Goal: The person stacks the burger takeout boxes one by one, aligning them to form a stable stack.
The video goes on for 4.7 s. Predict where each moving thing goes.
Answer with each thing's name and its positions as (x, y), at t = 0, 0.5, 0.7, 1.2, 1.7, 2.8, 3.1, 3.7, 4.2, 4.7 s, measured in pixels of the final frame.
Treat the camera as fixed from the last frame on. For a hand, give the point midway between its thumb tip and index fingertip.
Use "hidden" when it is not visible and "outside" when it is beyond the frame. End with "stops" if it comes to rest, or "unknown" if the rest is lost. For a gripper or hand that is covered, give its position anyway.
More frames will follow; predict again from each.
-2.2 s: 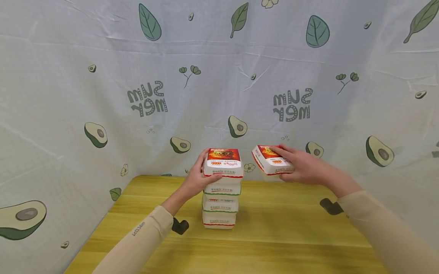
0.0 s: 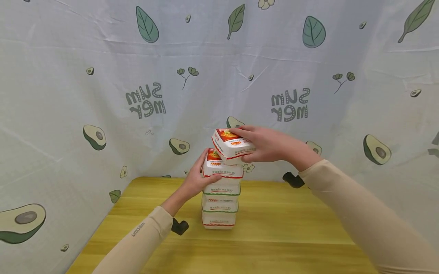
white burger box with red printed lid: (233, 145) (226, 146) (225, 146) (223, 146) (225, 145) (226, 145) (227, 145) stops
right hand: (243, 145) (236, 145) (234, 145) (232, 147) (235, 148) stops

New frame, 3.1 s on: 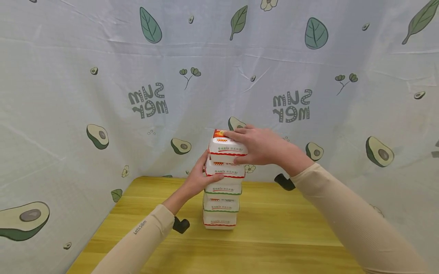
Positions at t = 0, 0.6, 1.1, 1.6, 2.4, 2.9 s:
right hand: (237, 148) (235, 148) (235, 149) (237, 150) (239, 148) (247, 150)

